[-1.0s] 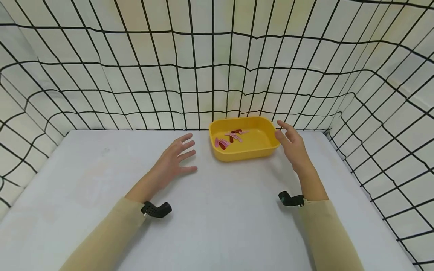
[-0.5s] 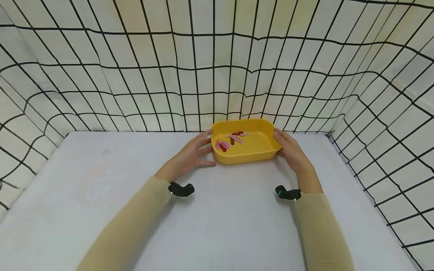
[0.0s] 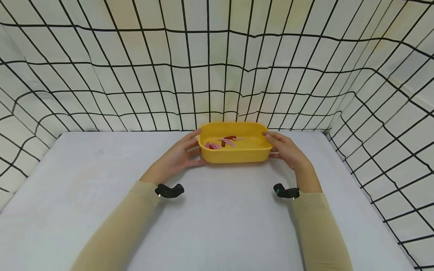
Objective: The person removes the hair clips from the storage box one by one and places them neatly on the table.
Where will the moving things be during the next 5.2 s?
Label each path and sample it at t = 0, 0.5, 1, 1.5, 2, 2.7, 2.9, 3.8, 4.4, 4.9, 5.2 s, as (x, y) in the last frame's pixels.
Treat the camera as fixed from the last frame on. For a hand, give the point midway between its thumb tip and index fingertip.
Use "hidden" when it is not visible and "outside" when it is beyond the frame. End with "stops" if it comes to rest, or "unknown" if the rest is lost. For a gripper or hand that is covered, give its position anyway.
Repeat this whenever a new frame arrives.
yellow plastic storage box: (235, 143) (217, 151) (209, 162) (207, 167) (203, 170) (201, 171) (201, 171) (201, 171) (201, 171) (201, 171) (207, 169)
pink hair clip: (239, 139) (239, 139) (239, 139) (239, 139) (239, 139) (239, 139) (239, 139) hidden hidden hidden (216, 167)
left hand: (192, 134) (172, 139) (162, 157) (160, 162) (155, 165) unknown
right hand: (255, 135) (239, 143) (231, 162) (232, 163) (228, 168) (228, 147) (212, 140) (194, 164) (199, 173) (204, 174) (206, 167)

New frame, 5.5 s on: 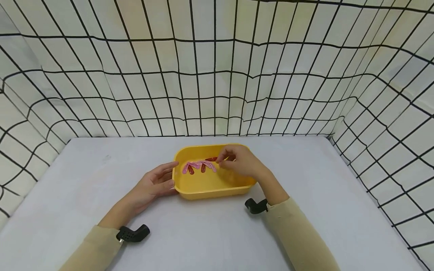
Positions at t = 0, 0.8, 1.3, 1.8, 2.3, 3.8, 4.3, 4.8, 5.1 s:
pink hair clip: (221, 163) (243, 148) (252, 144) (259, 144) (263, 146) (260, 160) (260, 161) stops
right hand: (212, 162) (234, 148) (242, 140) (247, 141) (251, 143) (250, 157) (250, 159) (251, 159) (251, 153)

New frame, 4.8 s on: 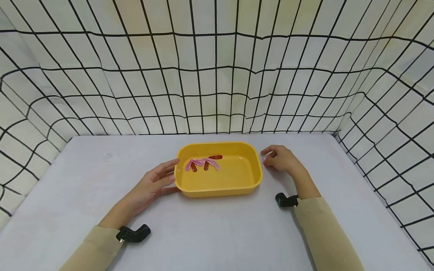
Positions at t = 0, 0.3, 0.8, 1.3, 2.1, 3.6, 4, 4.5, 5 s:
pink hair clip: (216, 165) (216, 165) (216, 165) (216, 165) hidden (217, 167) (217, 163) (236, 153) (255, 147)
right hand: (254, 157) (254, 151) (245, 142) (216, 139) (202, 159) (207, 171) (206, 163) (224, 152) (242, 142)

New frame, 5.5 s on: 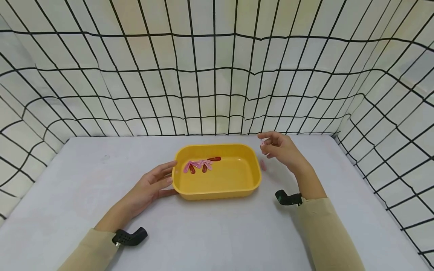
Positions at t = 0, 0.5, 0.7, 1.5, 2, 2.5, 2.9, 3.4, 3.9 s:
pink hair clip: (263, 146) (268, 149) (269, 150) (269, 159) (269, 162) stops
right hand: (251, 142) (257, 145) (257, 147) (258, 157) (256, 159) (257, 161) (257, 158) (240, 145) (204, 142)

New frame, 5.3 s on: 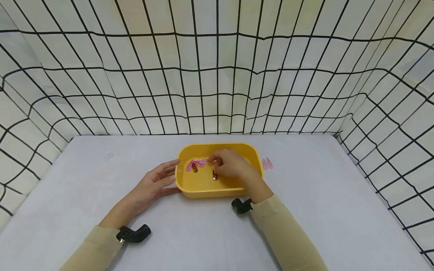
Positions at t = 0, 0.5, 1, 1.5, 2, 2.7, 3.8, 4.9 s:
pink hair clip: hidden (215, 169) (215, 168) (211, 165) (220, 155) (253, 148) (271, 146) (276, 157)
right hand: (204, 166) (204, 169) (205, 169) (202, 163) (211, 153) (242, 144) (261, 144) (266, 153)

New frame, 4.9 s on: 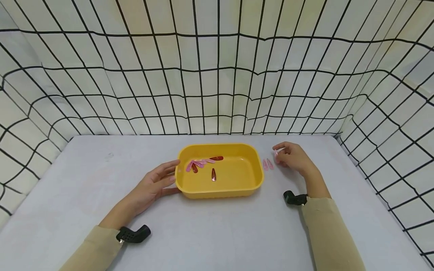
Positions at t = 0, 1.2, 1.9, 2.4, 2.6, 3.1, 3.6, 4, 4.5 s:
right hand: (266, 153) (264, 159) (251, 147) (222, 155) (212, 159) (201, 171) (203, 175) (207, 175) (202, 169)

